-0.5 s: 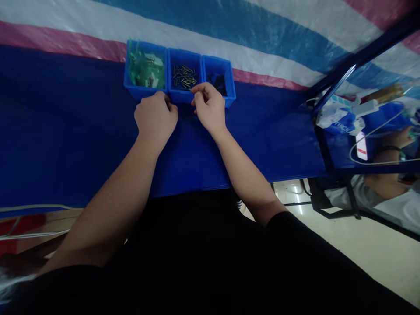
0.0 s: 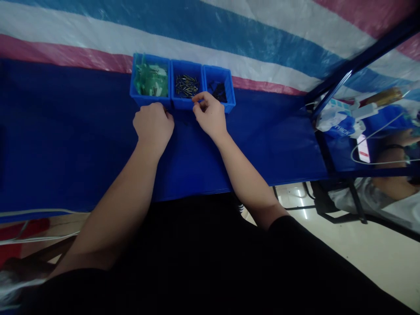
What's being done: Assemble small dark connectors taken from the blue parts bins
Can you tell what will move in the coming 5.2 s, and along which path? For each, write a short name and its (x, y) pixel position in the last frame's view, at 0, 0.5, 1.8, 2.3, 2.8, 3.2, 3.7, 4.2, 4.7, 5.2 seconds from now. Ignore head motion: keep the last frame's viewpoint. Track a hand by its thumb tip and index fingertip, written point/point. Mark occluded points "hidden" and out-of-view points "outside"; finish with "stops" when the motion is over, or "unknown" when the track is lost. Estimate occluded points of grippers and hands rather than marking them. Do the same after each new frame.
small dark connector: hidden hidden hidden (184, 109) (185, 102) stops
left hand: (169, 114)/(167, 114) (170, 113)/(165, 112) (176, 120)/(176, 117) (185, 112)/(184, 111) (181, 101)/(182, 114) (182, 100)/(183, 114) (182, 101)/(184, 103) (180, 94)/(177, 111) (181, 98)/(180, 106) (186, 105)/(185, 102)
right hand: (194, 103)/(192, 102) (187, 123)/(185, 123) (186, 110)/(189, 107) (188, 106)/(191, 105) (188, 104)/(185, 104) (188, 105)/(183, 100) (187, 100)/(188, 111) (185, 106)/(182, 103) (186, 103)/(182, 102) (187, 100)/(187, 99)

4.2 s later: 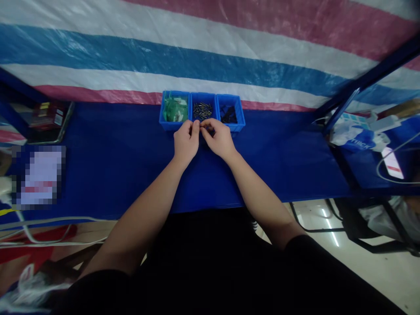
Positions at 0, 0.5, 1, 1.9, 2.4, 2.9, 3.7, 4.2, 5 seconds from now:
left hand: (199, 121)/(195, 133) (199, 123)/(197, 129) (203, 128)/(202, 126) (201, 123)/(201, 131) (199, 122)/(198, 137) stops
right hand: (202, 129)/(200, 127) (203, 127)/(199, 125) (204, 124)/(204, 123) (201, 119)/(204, 133) (203, 114)/(205, 134) (215, 109)/(214, 128) (212, 123)/(213, 128) (213, 141)/(206, 139) (213, 141)/(206, 133)

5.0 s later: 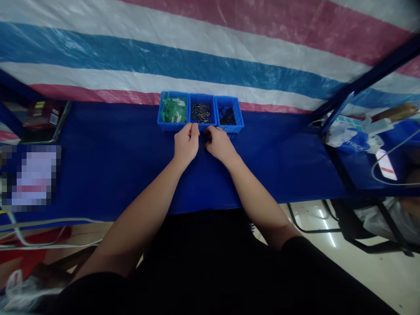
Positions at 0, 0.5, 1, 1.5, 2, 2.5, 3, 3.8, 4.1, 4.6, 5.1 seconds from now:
left hand: (196, 123)/(198, 136) (197, 123)/(198, 137) (197, 124)/(197, 136) (201, 127)/(201, 130) (197, 123)/(196, 133) (200, 126)/(199, 128) (197, 123)/(196, 130) (199, 124)/(197, 127) (198, 124)/(197, 130) (199, 125)/(198, 124) (198, 123)/(197, 129)
right hand: (211, 142)/(204, 134) (209, 145)/(200, 138) (206, 139)/(199, 132) (206, 127)/(204, 117) (203, 130)/(200, 127) (203, 124)/(202, 132) (202, 129)/(199, 127) (202, 128)/(199, 126) (203, 129)/(199, 127) (202, 126)/(199, 129) (201, 129)/(198, 127)

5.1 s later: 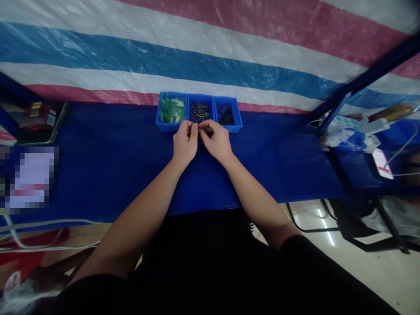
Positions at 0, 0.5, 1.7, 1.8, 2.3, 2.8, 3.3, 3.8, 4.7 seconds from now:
left hand: (197, 124)/(196, 130) (203, 130)/(199, 127) (198, 124)/(198, 131) stops
right hand: (200, 130)/(197, 127) (199, 124)/(197, 131) (201, 120)/(205, 133) stops

